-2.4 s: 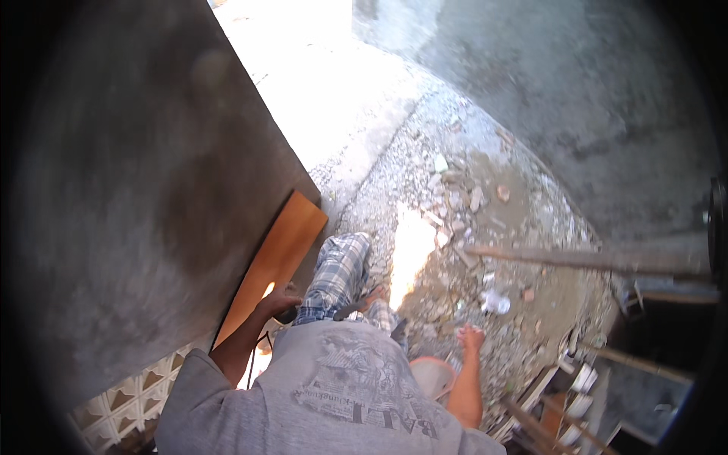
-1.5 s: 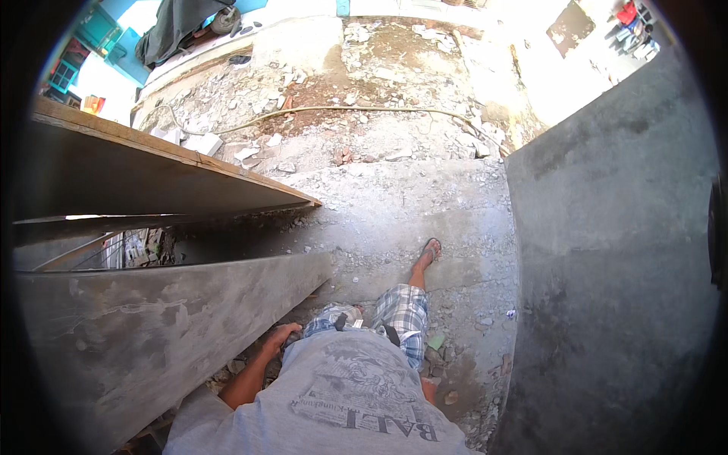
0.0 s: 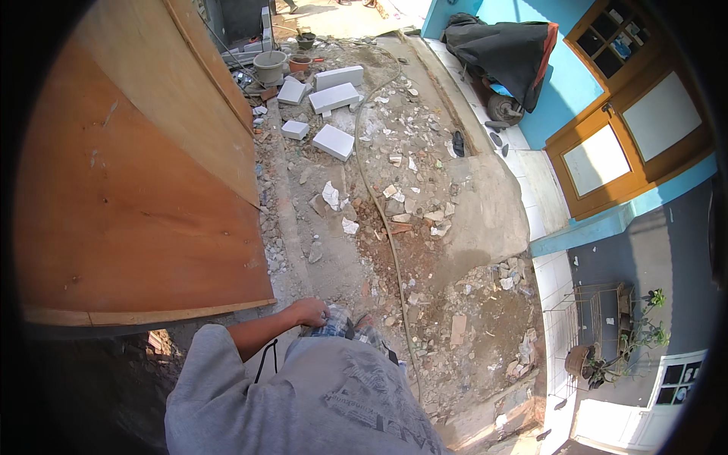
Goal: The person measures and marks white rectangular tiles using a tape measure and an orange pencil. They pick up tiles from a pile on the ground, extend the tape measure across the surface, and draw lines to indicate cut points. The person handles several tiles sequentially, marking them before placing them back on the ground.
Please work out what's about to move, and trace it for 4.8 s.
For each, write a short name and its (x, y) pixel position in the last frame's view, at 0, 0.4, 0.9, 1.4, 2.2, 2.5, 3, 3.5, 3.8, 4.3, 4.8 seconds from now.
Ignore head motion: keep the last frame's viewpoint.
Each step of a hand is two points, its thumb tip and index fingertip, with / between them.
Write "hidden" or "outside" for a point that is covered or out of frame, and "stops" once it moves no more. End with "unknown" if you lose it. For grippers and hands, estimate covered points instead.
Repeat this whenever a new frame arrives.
tape measure: hidden hidden (368, 203) (373, 134) (368, 65) (369, 58) (368, 28) (349, 7) (339, 4) (317, 9) outside
orange pencil: hidden hidden hidden hidden hidden hidden (391, 17) (352, 2) outside (309, 1) (304, 13)
left hand: (320, 326)/(326, 320) (351, 280)/(354, 278) (365, 206)/(360, 212) (380, 122)/(373, 129) (369, 59)/(369, 66) (370, 53)/(369, 58) (365, 24)/(365, 29) (351, 5)/(349, 8) (339, 2)/(337, 6) (315, 8)/(315, 11) outside
right hand: (403, 409)/(407, 407) (468, 308)/(467, 310) (440, 240)/(438, 243) (476, 136)/(478, 140) (457, 103)/(455, 105) (445, 78)/(444, 80) (390, 18)/(389, 21) (353, 4)/(349, 6) (341, 0)/(337, 3) (312, 1)/(306, 5) (304, 15)/(302, 17)

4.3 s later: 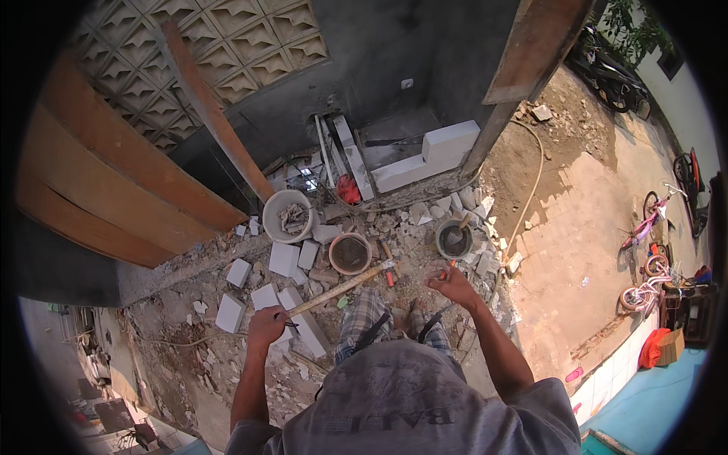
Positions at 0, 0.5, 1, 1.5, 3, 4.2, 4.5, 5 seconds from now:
tape measure: (279, 318) (204, 196) (290, 100) (319, 123) (320, 122) (301, 137) (285, 137) (238, 140)
orange pencil: (449, 271) (466, 254) (436, 244) (442, 246) (444, 242) (446, 241) (446, 240) hidden
left hand: (285, 314)/(286, 314) (205, 192)/(202, 195) (289, 99)/(286, 95) (317, 120)/(314, 117) (320, 118)/(314, 118) (290, 123)/(288, 122) (286, 111)/(284, 110) (246, 130)/(240, 135)
right hand: (430, 283)/(433, 265) (443, 259)/(455, 252) (415, 252)/(430, 245) (424, 254)/(435, 244) (425, 252)/(436, 239) (427, 252)/(438, 239) (429, 252)/(440, 236) (459, 239)/(470, 224)

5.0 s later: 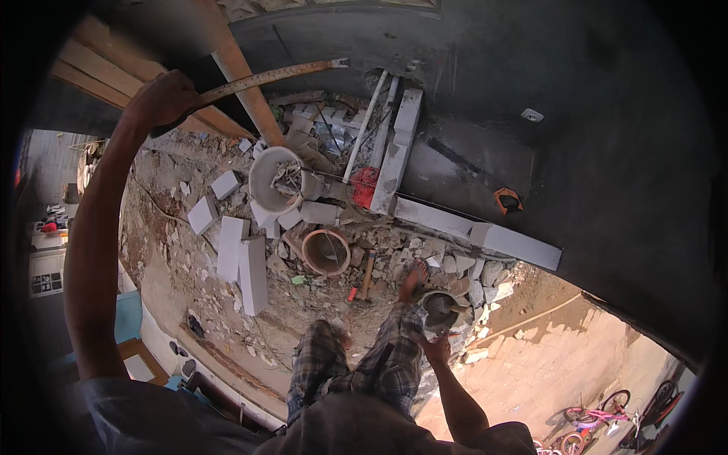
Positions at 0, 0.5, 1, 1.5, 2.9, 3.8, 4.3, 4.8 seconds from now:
tape measure: (176, 116) (273, 409) (275, 426) (248, 428) (248, 334) (270, 335) (224, 318) (222, 316)
orange pencil: hidden hidden hidden (305, 359) (241, 229) (253, 234) (227, 222) (227, 222)
long white block: (253, 274) (253, 274) (253, 274) (253, 274) (252, 280) (265, 282) (221, 270) (220, 266)
left hand: (194, 100)/(187, 104) (273, 398)/(279, 399) (274, 417)/(282, 416) (247, 417)/(255, 420) (242, 320)/(252, 325) (262, 324)/(272, 322) (217, 308)/(224, 305) (213, 306)/(221, 303)
right hand: (416, 339)/(443, 328) (409, 363)/(424, 347) (313, 375)/(314, 357) (302, 382)/(303, 370) (233, 242)/(247, 226) (254, 246)/(259, 240) (227, 235)/(228, 226) (223, 233)/(225, 224)

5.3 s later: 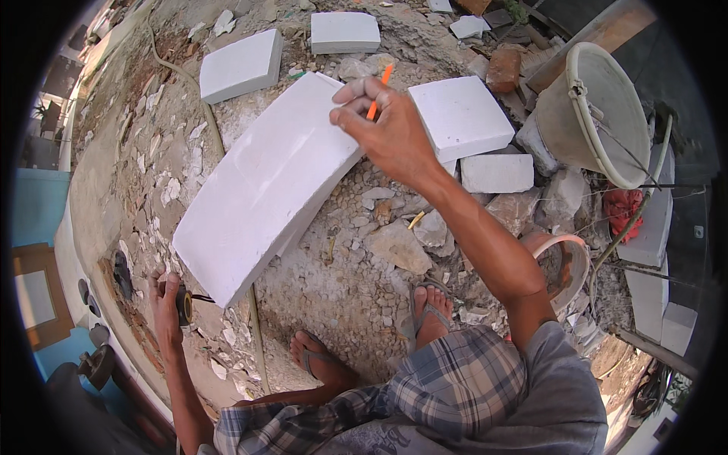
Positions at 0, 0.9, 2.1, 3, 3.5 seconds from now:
tape measure: (182, 306) (208, 322) (199, 332) stops
orange pencil: (380, 91) (422, 101) (380, 114) (334, 189) (331, 189)
left hand: (172, 273)/(164, 264) (218, 298)/(208, 288) (204, 307)/(205, 318) stops
right hand: (332, 119)/(341, 112) (392, 110)/(396, 97) (377, 115)/(360, 111) (324, 201)/(325, 195) (323, 200)/(323, 195)

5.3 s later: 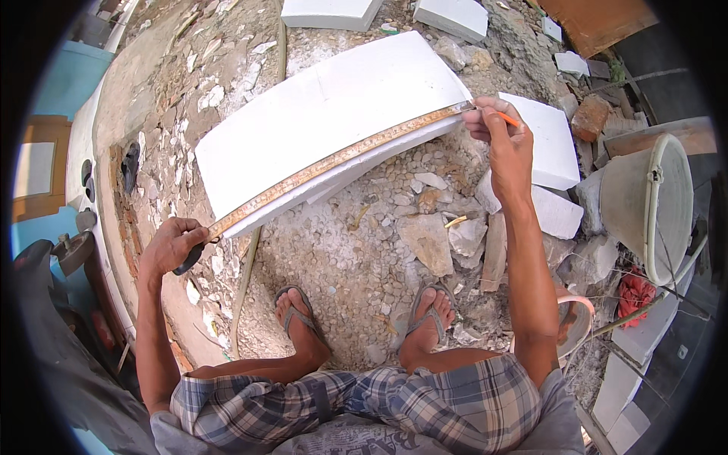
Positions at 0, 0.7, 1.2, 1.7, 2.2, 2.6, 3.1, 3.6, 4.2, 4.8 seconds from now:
orange pencil: (506, 117) (494, 105) (495, 106) (459, 104) (393, 157) (393, 155) (397, 155) (505, 95) (363, 155) (355, 176)
right hand: (476, 110)/(472, 102) (465, 99)/(471, 98) (465, 98)/(470, 97) (448, 106)/(435, 103) (380, 165)/(374, 158) (379, 162)/(375, 156) (382, 159)/(379, 154) (479, 86)/(470, 81) (343, 170)/(345, 167) (339, 185)/(336, 177)

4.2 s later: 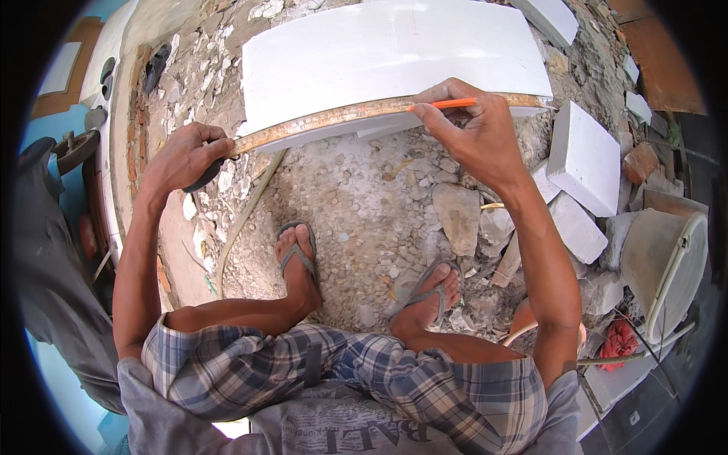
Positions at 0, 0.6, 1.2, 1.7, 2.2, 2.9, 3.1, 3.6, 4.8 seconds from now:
tape measure: (205, 172) (204, 171) (203, 168) (204, 169) (204, 167) (203, 152) stops
orange pencil: (446, 104) (428, 123) (429, 119) (464, 113) (578, 110) (571, 91) (569, 89) (572, 89) (421, 81)
left hand: (227, 144)/(219, 157) (228, 141)/(220, 153) (228, 137)/(220, 148) (228, 137)/(221, 150) (228, 139)/(220, 151) (227, 124)/(220, 136) (228, 125)/(222, 135) (227, 119)/(221, 129) (226, 117)/(221, 126)
right hand: (420, 112)/(420, 110) (408, 127)/(406, 117) (408, 122)/(404, 112) (446, 106)/(440, 96) (556, 97)/(558, 95) (550, 77)/(551, 74) (550, 76)/(549, 73) (550, 73)/(552, 71) (400, 87)/(396, 81)

